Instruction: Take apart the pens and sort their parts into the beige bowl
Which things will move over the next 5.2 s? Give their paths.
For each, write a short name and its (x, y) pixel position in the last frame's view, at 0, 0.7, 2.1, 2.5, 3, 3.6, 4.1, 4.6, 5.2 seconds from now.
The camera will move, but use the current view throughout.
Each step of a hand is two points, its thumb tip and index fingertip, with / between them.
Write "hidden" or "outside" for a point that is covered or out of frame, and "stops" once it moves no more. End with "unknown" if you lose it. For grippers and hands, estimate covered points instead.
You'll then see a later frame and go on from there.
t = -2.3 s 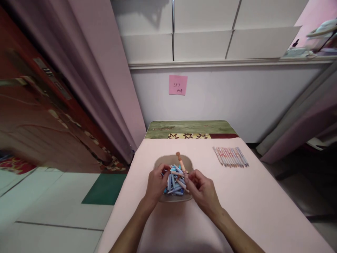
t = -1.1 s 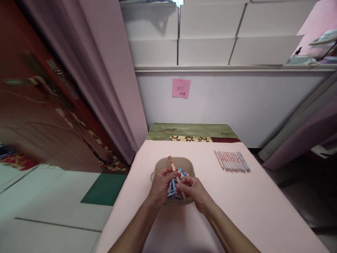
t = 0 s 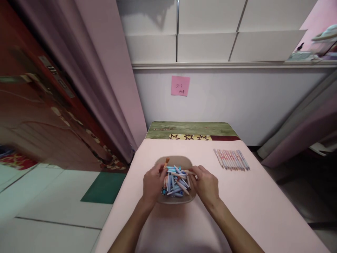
beige bowl: (175, 180) (175, 180) (175, 180) (175, 180) (175, 180) (175, 180) (175, 179) (171, 176) (146, 161)
left hand: (169, 168)/(168, 167) (166, 173)/(166, 175) (174, 175)/(177, 174) (169, 170)/(167, 168) (171, 173)/(169, 171) (170, 172)/(163, 164) (164, 186)/(161, 180) (160, 183)/(159, 179) (136, 173)/(139, 170)
right hand: (191, 173)/(189, 173) (184, 179)/(186, 178) (182, 169)/(181, 169) (188, 170)/(186, 172) (188, 173)/(186, 175) (186, 182)/(185, 186) (201, 187)/(199, 185) (189, 180)/(186, 186) (209, 185)/(206, 186)

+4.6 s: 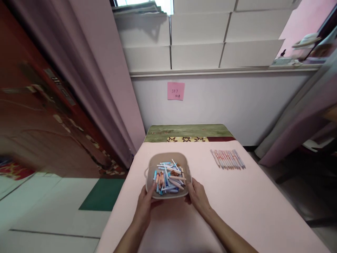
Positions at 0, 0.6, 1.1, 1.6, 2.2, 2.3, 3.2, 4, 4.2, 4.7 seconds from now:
beige bowl: (168, 176) (145, 163) (142, 170) stops
pale lilac pen: (215, 159) (215, 159) (215, 154) (198, 169) (181, 191) (181, 191) (177, 194) (175, 192) (166, 191) (173, 187)
left hand: (158, 183)/(158, 179) (136, 176)/(138, 172) (134, 180)/(136, 176) unknown
right hand: (186, 179)/(184, 185) (206, 183)/(204, 185) (216, 159)/(219, 158) (204, 173)/(204, 177) (184, 203)/(187, 205) (184, 201)/(186, 204) (191, 209)/(195, 211) (179, 202)/(179, 203) (185, 212)/(186, 215) (205, 173)/(205, 174)

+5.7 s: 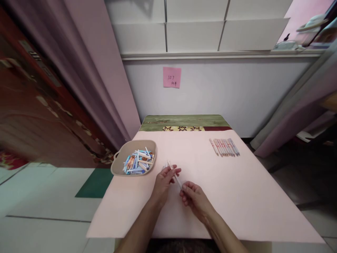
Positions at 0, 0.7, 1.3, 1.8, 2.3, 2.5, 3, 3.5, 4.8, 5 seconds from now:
pale patterned pen: (175, 176) (172, 180) (170, 179) (170, 179) (168, 180) (167, 178) (164, 175) (159, 174) hidden hidden
pink patterned pen: (213, 147) (213, 147) (213, 147) (213, 147) (213, 147) (213, 147) (213, 147) (213, 147) (210, 153) (205, 159)
left hand: (174, 171)/(176, 168) (174, 179)/(173, 175) (170, 177)/(169, 173) (169, 176)/(167, 173) (167, 176)/(163, 173) (167, 175)/(165, 172) (155, 169)/(150, 168) (162, 169)/(158, 167) (178, 188)/(182, 182) (180, 183)/(186, 181)
right hand: (183, 186)/(183, 190) (175, 191)/(175, 192) (176, 186)/(174, 194) (178, 182)/(172, 193) (170, 191)/(174, 188) (174, 181)/(168, 190) (173, 184)/(176, 184) (170, 180)/(171, 174) (214, 158)/(217, 161) (207, 168)/(209, 170)

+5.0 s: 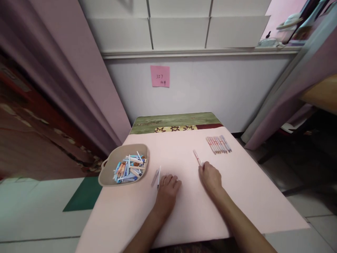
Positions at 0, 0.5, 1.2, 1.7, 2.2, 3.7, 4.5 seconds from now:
pink patterned pen: (199, 160) (170, 165) (162, 188) (166, 187) (165, 183) (169, 180) (170, 180)
left hand: (175, 188)/(180, 185) (167, 182)/(170, 178) (166, 183)/(166, 182) (168, 182)/(167, 180) (168, 181)/(168, 179) (166, 183)/(166, 182) (169, 189)/(167, 177)
right hand: (201, 168)/(203, 170) (174, 174)/(175, 180) (167, 198)/(168, 203) (170, 194)/(172, 197) (172, 190)/(172, 197) (173, 187)/(175, 193) (179, 174)/(177, 171)

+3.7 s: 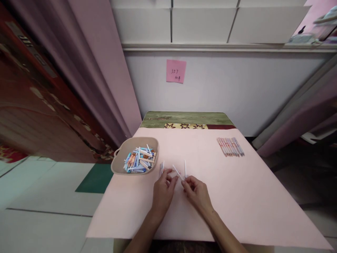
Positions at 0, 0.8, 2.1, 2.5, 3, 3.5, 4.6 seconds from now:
pink and white pen: (221, 147) (221, 147) (197, 149) (178, 166) (176, 166) (175, 165) (162, 155)
left hand: (176, 177)/(175, 175) (178, 183)/(176, 172) (172, 169)/(175, 168) (177, 164)/(180, 163) (177, 163)/(177, 162) (176, 161)/(174, 159) (163, 153)/(161, 151)
right hand: (183, 182)/(184, 188) (188, 170)/(186, 167) (202, 155)/(203, 158) (183, 170)/(178, 179) (180, 169)/(177, 179) (179, 171)/(180, 175) (185, 175)/(189, 178)

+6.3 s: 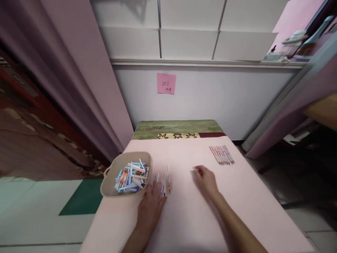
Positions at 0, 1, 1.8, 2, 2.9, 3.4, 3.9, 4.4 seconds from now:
pale peach pen: (214, 155) (171, 186) (169, 185) (168, 182) (167, 183) (181, 178) (167, 190) hidden
left hand: (162, 194)/(159, 182) (171, 182)/(173, 178) (170, 181)/(170, 179) (170, 182)/(168, 179) (168, 181)/(167, 179) (165, 181)/(164, 179) (165, 179)/(167, 186) (166, 186)/(165, 184)
right hand: (197, 170)/(196, 168) (177, 189)/(173, 191) (175, 189)/(170, 199) (174, 193)/(173, 197) (175, 192)/(175, 199) (184, 187)/(186, 190) (176, 197)/(176, 199) (197, 171)/(196, 171)

